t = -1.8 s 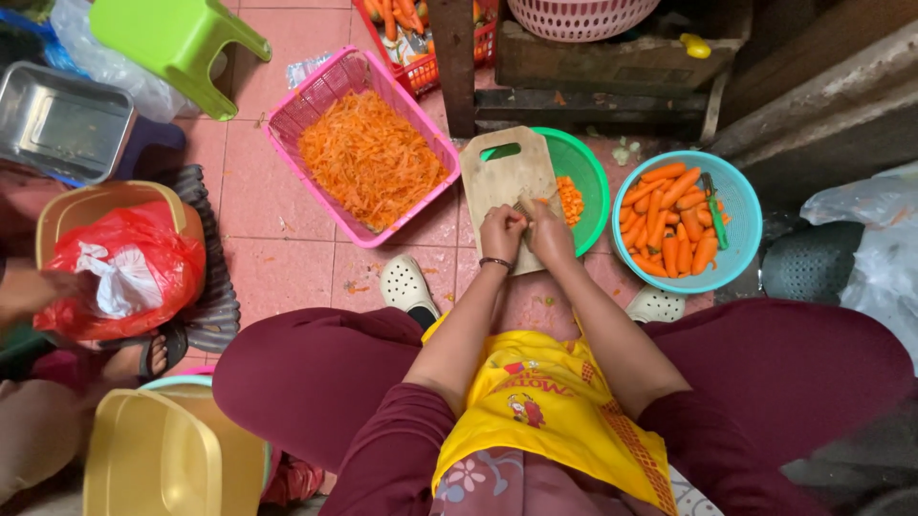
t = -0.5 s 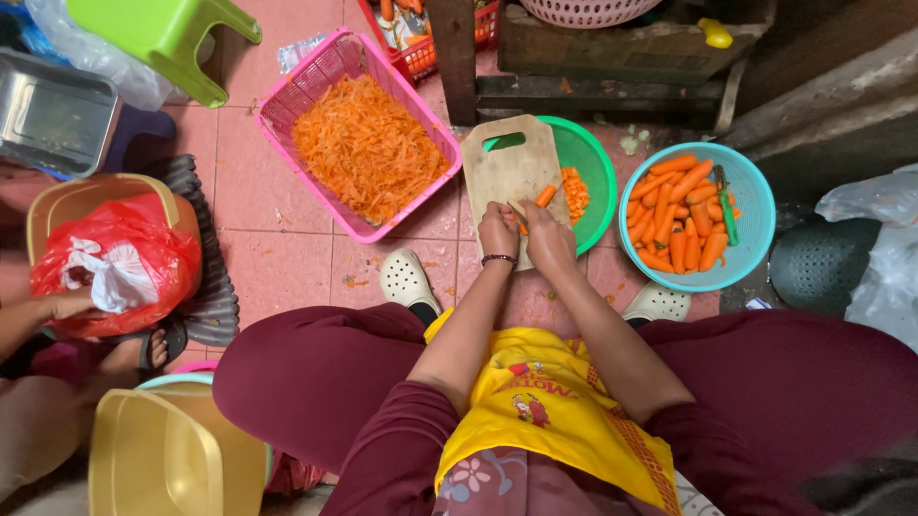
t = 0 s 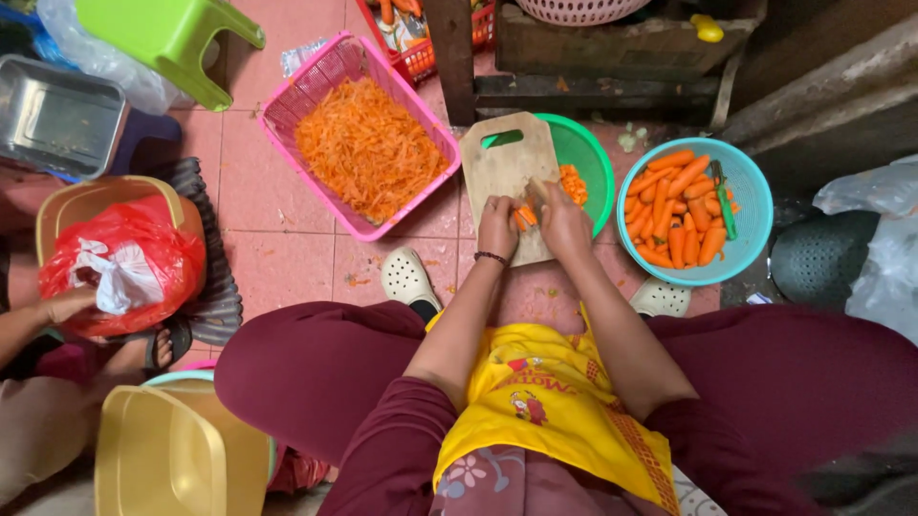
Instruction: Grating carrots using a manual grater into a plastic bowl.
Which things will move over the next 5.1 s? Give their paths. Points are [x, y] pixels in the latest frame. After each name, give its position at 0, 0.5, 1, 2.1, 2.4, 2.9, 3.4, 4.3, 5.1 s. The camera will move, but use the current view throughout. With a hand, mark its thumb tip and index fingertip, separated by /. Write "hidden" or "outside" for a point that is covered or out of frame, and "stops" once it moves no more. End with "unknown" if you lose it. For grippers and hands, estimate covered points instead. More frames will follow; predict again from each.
small kitchen knife: [536, 196] [538, 205] [527, 199] [519, 207] [519, 209] [572, 183] [545, 206] [520, 192] [514, 197]
short peeled carrot chunk: [542, 186] [542, 186] [542, 186] [542, 186] [542, 186] [542, 186] [521, 162] [512, 169] [512, 169]
sliced carrot piece: [524, 216] [514, 217] [521, 215] [517, 223] [515, 226] [523, 208] [531, 186] [519, 212] [518, 217]
left hand: [512, 214]/[517, 206] [517, 227]/[511, 213] [522, 221]/[521, 208] [524, 221]/[517, 219] [520, 225]/[514, 223] [553, 211]/[552, 209] [517, 166]/[525, 155] [520, 214]/[513, 207] [510, 209]/[510, 209]
right hand: [546, 210]/[542, 189] [551, 222]/[549, 205] [541, 217]/[536, 201] [538, 225]/[530, 204] [538, 227]/[532, 216] [581, 193]/[586, 183] [557, 209]/[558, 200] [531, 209]/[532, 200] [527, 215]/[528, 201]

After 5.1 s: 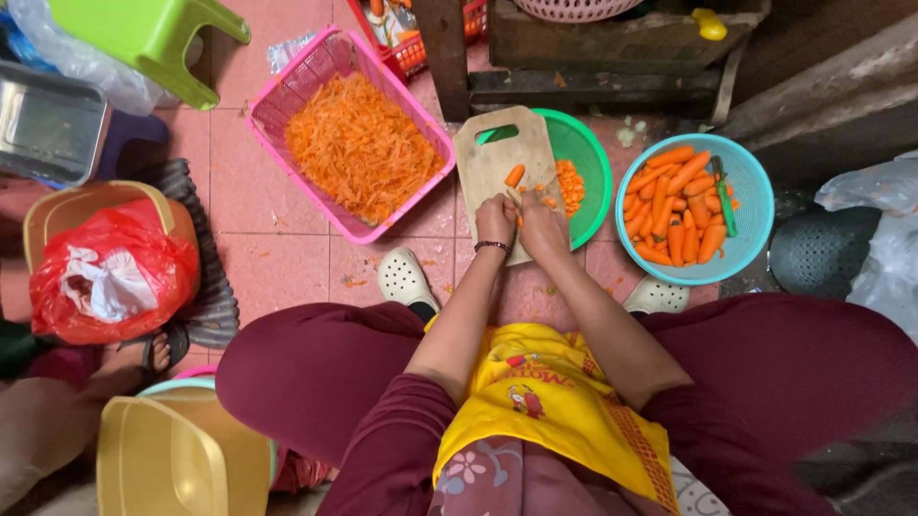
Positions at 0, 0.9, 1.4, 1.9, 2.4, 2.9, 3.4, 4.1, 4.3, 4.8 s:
small kitchen knife: [514, 198] [534, 203] [524, 202] [524, 198] [524, 202] [527, 201] [523, 202] [522, 197] [516, 201] [513, 201]
left hand: [510, 210]/[510, 210] [516, 219]/[508, 208] [523, 223]/[516, 208] [525, 221]/[518, 210] [520, 221]/[512, 206] [520, 220]/[517, 205] [525, 219]/[516, 213] [517, 218]/[512, 215] stops
right hand: [526, 217]/[528, 202] [544, 219]/[547, 204] [544, 219]/[537, 209] [541, 217]/[533, 197] [537, 221]/[537, 206] [539, 221]/[540, 210] [539, 219]/[534, 202] [539, 219]/[535, 200] [531, 219]/[526, 206] [531, 226]/[525, 203]

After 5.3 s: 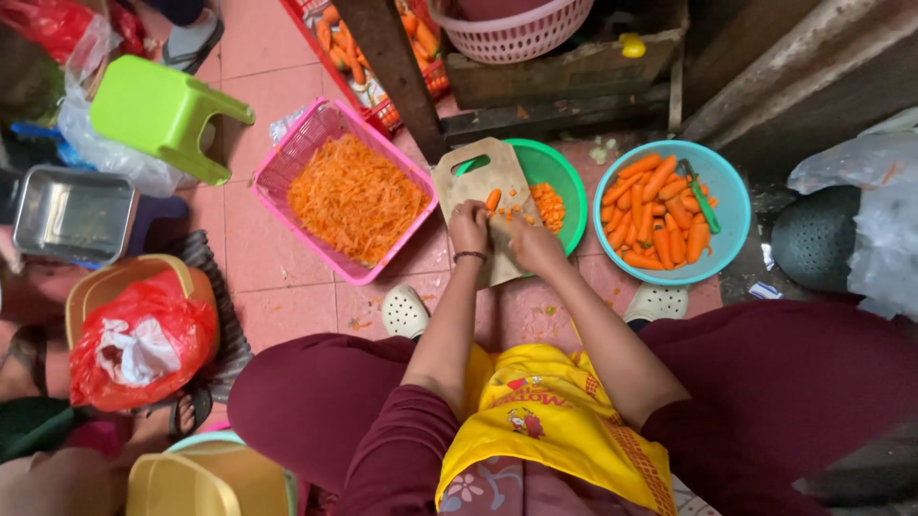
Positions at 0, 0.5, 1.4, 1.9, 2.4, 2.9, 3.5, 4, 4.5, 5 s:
small kitchen knife: [501, 228] [512, 220] [506, 217] [501, 214] [508, 221] [506, 228] [523, 230] [516, 226] [505, 226] [507, 226]
short peeled carrot chunk: [492, 201] [479, 193] [499, 228] [499, 225] [501, 237] stops
left hand: [486, 213]/[483, 210] [484, 195]/[476, 194] [501, 236]/[498, 227] [500, 236]/[500, 226] [501, 238]/[499, 231] [499, 240]/[497, 239] [506, 242]/[507, 231] [504, 246]/[498, 235] stops
right hand: [512, 243]/[515, 233] [520, 219]/[527, 215] [515, 231]/[519, 219] [512, 238]/[513, 218] [516, 236]/[519, 227] [516, 247]/[518, 231] [528, 235]/[539, 222] [521, 243]/[525, 229] [515, 242]/[517, 233] [516, 243]/[518, 233]

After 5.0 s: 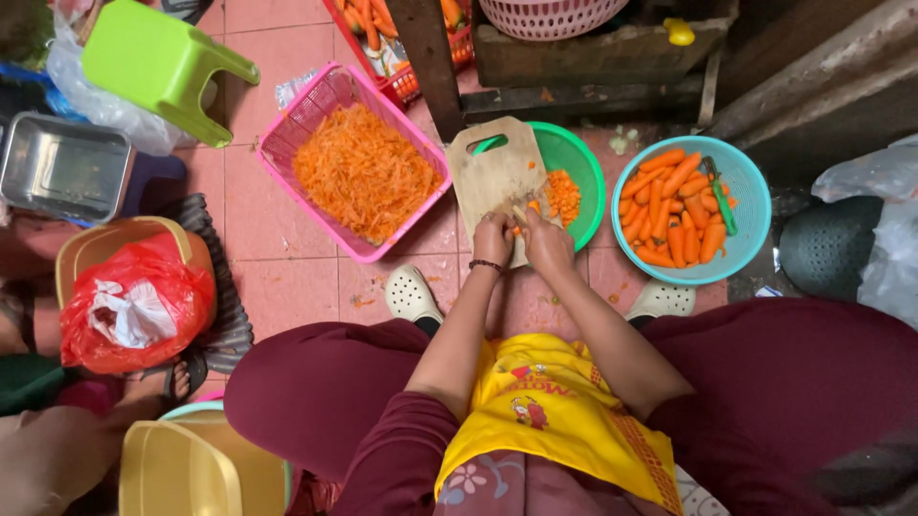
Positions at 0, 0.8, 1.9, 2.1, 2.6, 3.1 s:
small kitchen knife: [519, 214] [558, 209] [520, 208] [519, 210] [548, 208] [527, 206]
left hand: [511, 230]/[510, 229] [527, 216]/[522, 208] [520, 229]/[514, 223] [518, 226]/[512, 222] [524, 225]/[528, 224] [521, 232]/[519, 222]
right hand: [528, 231]/[530, 221] [560, 211]/[571, 202] [533, 223]/[531, 211] [531, 230]/[531, 216] [551, 211]/[561, 200] [535, 221]/[537, 203]

